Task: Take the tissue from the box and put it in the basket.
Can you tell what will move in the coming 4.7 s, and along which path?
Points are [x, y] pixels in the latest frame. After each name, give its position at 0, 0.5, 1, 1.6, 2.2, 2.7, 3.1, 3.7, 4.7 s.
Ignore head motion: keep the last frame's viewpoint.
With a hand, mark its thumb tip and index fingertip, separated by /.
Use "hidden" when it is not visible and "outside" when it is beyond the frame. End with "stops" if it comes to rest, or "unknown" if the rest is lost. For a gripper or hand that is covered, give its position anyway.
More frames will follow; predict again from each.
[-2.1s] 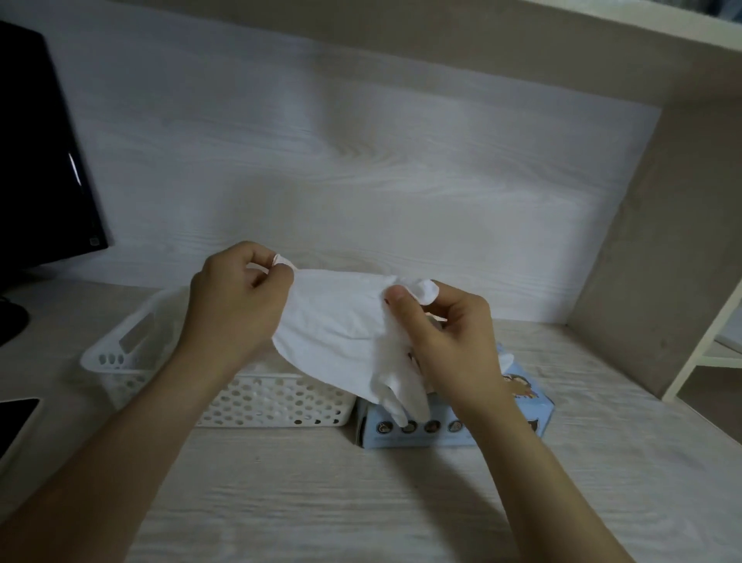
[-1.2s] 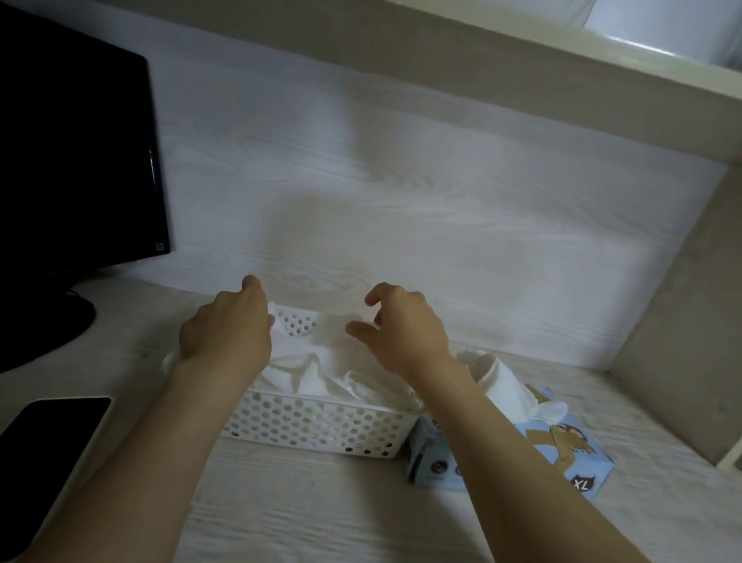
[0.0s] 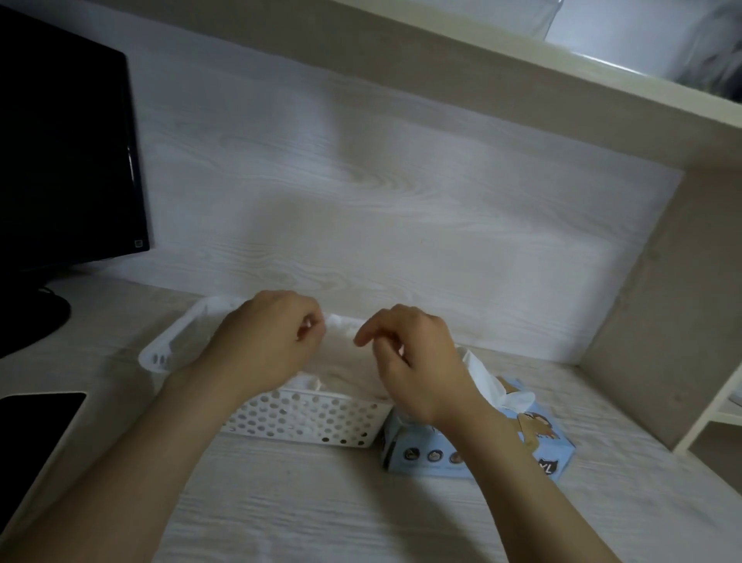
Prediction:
white disposable glove: [485, 381] [465, 387] [463, 381] [494, 371] [475, 396] [471, 396] [472, 414] [447, 433] [412, 398]
left hand: [323, 323]/[318, 338] [416, 385]/[411, 393] [449, 407]/[438, 392] [462, 430]/[429, 406] [476, 401]/[439, 389] [423, 378]/[438, 379] [400, 352]/[421, 349] [382, 360]/[404, 353] [343, 294]/[345, 292]
right hand: [386, 339]/[355, 340] [481, 400]/[484, 366] [476, 357]/[472, 359] [547, 336]/[539, 347] [492, 355]/[497, 372] [490, 378]/[480, 335] [485, 378]/[482, 385] [445, 404]/[447, 384] [442, 362]/[437, 366]

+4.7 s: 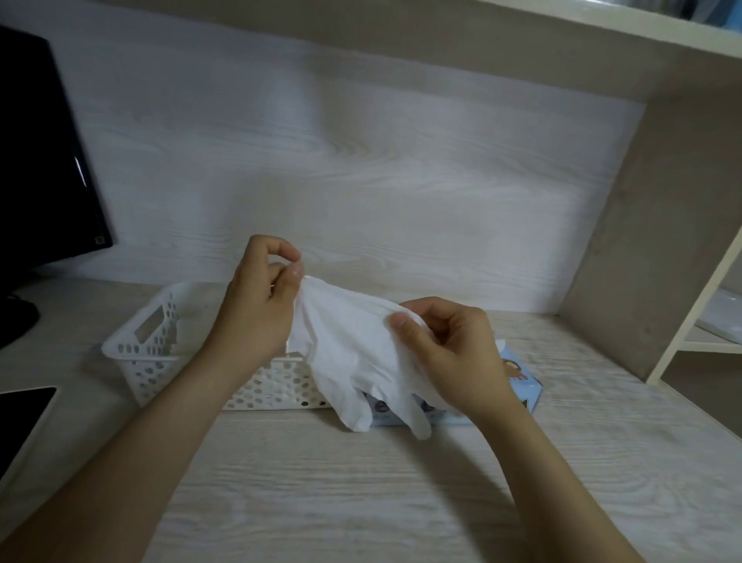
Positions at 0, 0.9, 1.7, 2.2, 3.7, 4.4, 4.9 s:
white disposable glove: [357, 348] [237, 308] [252, 328] stops
white disposable glove: hidden [429, 323] [429, 323] [422, 338] [439, 323] [434, 321] [499, 305]
left hand: [296, 261]/[297, 259] [208, 275]/[199, 299] [267, 293]/[263, 302] [389, 345]/[383, 350] [389, 379]/[422, 327] [392, 376]/[416, 347] [385, 381]/[402, 364]
right hand: [400, 316]/[395, 321] [279, 281]/[307, 279] [302, 308]/[300, 307] [435, 338]/[427, 301] [473, 291]/[453, 325] [442, 310]/[453, 290] [546, 303]/[550, 289]

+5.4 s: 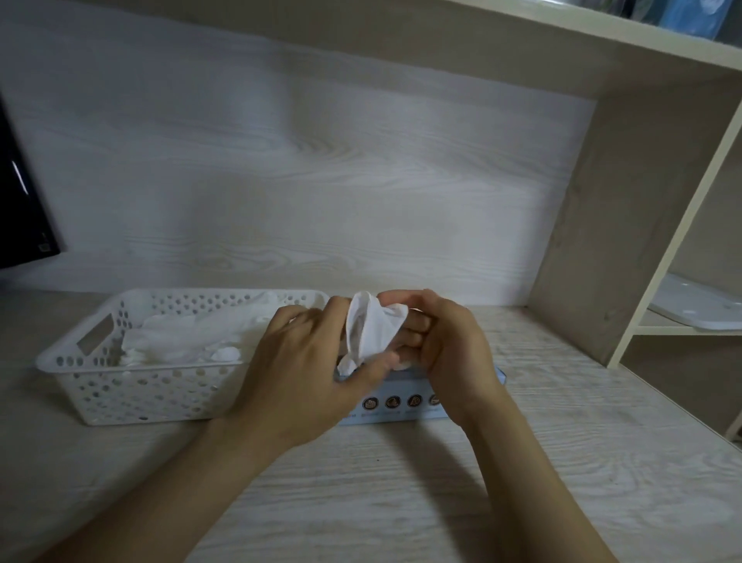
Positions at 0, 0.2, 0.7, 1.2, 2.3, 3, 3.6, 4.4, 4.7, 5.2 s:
white disposable glove: [371, 329] [373, 331] [365, 347] [326, 376] [311, 356] [211, 306] [183, 322] [191, 336] [204, 331] [204, 331]
left hand: [391, 346]/[355, 333] [340, 322]/[340, 334] [324, 308]/[335, 331] [276, 275]/[284, 305] [255, 259]/[264, 273] [171, 242]/[178, 258] [144, 298]/[163, 292] [226, 334]/[229, 317] [250, 290]/[272, 286] [358, 337]/[350, 341]
right hand: [418, 298]/[380, 304] [413, 306]/[387, 302] [393, 330]/[395, 336] [352, 372]/[344, 346] [367, 333]/[373, 345] [294, 267]/[325, 272] [260, 285]/[275, 275] [259, 351]/[259, 321] [277, 336]/[264, 300] [410, 315]/[391, 303]

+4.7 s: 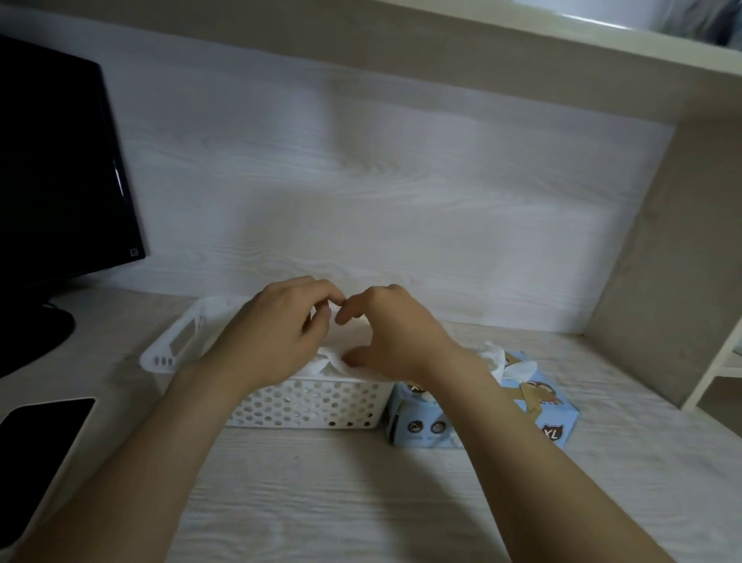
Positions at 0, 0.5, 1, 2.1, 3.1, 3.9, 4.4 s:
white disposable glove: [494, 362] [494, 362] [489, 401] [476, 356] [541, 348] [475, 376] [490, 392]
left hand: [330, 306]/[350, 304] [434, 361]/[422, 363] [462, 390]/[419, 370] [421, 365]/[428, 337] [417, 406]/[445, 386] [415, 343]/[422, 344] [423, 335]/[424, 333]
right hand: [348, 352]/[336, 315] [486, 342]/[464, 327] [472, 370]/[464, 368] [473, 331]/[459, 332] [545, 315]/[549, 310] [465, 344]/[448, 329] [475, 357]/[480, 362]

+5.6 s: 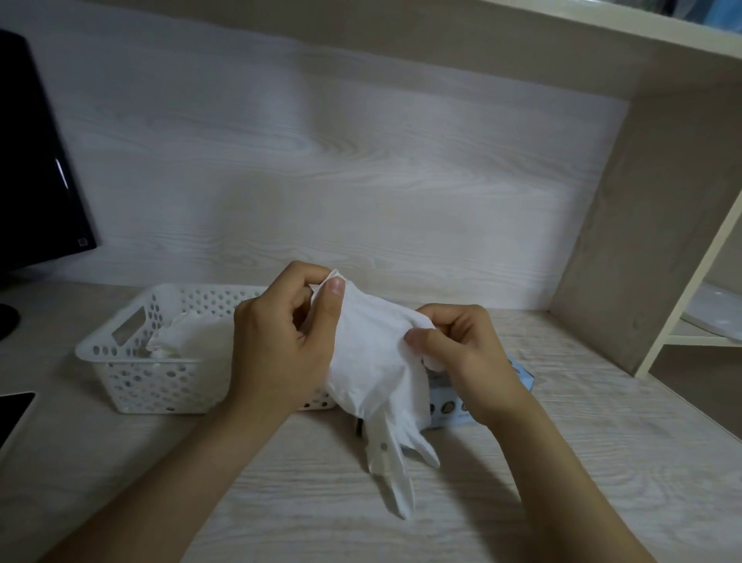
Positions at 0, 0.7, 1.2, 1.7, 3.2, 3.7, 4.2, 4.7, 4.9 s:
white disposable glove: [377, 360] [229, 309] [197, 319] [191, 327] [244, 332] stops
white disposable glove: hidden [446, 340] [446, 340] [446, 340] [394, 338] [413, 316] [411, 334] [384, 326] [390, 321]
left hand: [332, 278]/[332, 295] [221, 242]/[220, 254] [185, 275]/[164, 275] [251, 327]/[251, 327] [410, 387]/[378, 366] [395, 378]/[408, 328] [414, 378]/[394, 325] [357, 319]/[355, 328] [342, 310]/[348, 320]
right hand: [412, 336]/[408, 349] [316, 271]/[345, 280] [258, 290]/[277, 266] [252, 348]/[265, 302] [414, 341]/[408, 333] [433, 295]/[425, 294] [431, 292]/[434, 290] [398, 321]/[396, 303] [422, 320]/[398, 314]

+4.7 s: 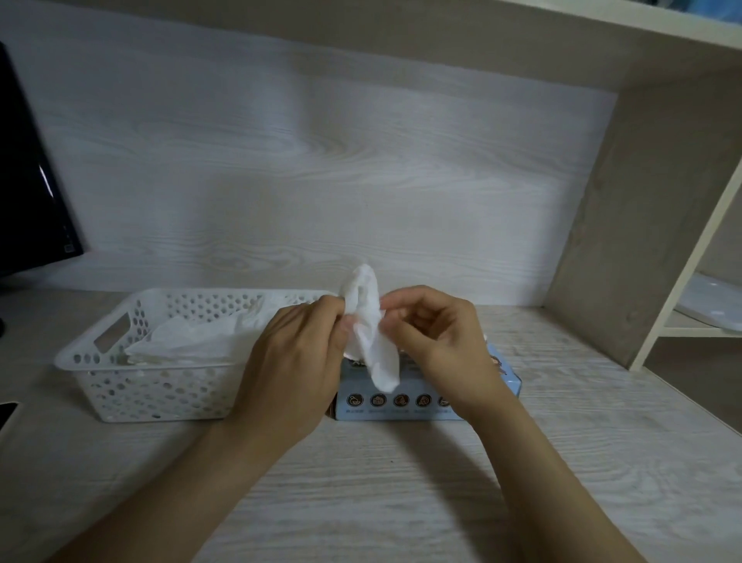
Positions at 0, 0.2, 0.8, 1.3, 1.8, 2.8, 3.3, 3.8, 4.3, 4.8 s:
white disposable glove: [369, 325] [374, 320] [370, 343] [368, 344] [348, 348] [240, 319] [223, 329] stops
left hand: [342, 319]/[341, 329] [327, 310]/[334, 321] [340, 311]/[328, 318] [306, 291]/[315, 297] [301, 276]/[296, 276] [208, 280]/[208, 298] [181, 307]/[201, 292] [240, 310]/[262, 328] [371, 337]/[372, 332] [406, 378]/[387, 332]
right hand: [385, 320]/[383, 301] [410, 318]/[386, 313] [391, 327]/[379, 327] [411, 325]/[405, 343] [382, 309]/[380, 324] [300, 270]/[318, 293] [267, 297]/[263, 278] [294, 297]/[283, 304] [407, 332]/[413, 331] [428, 338]/[437, 336]

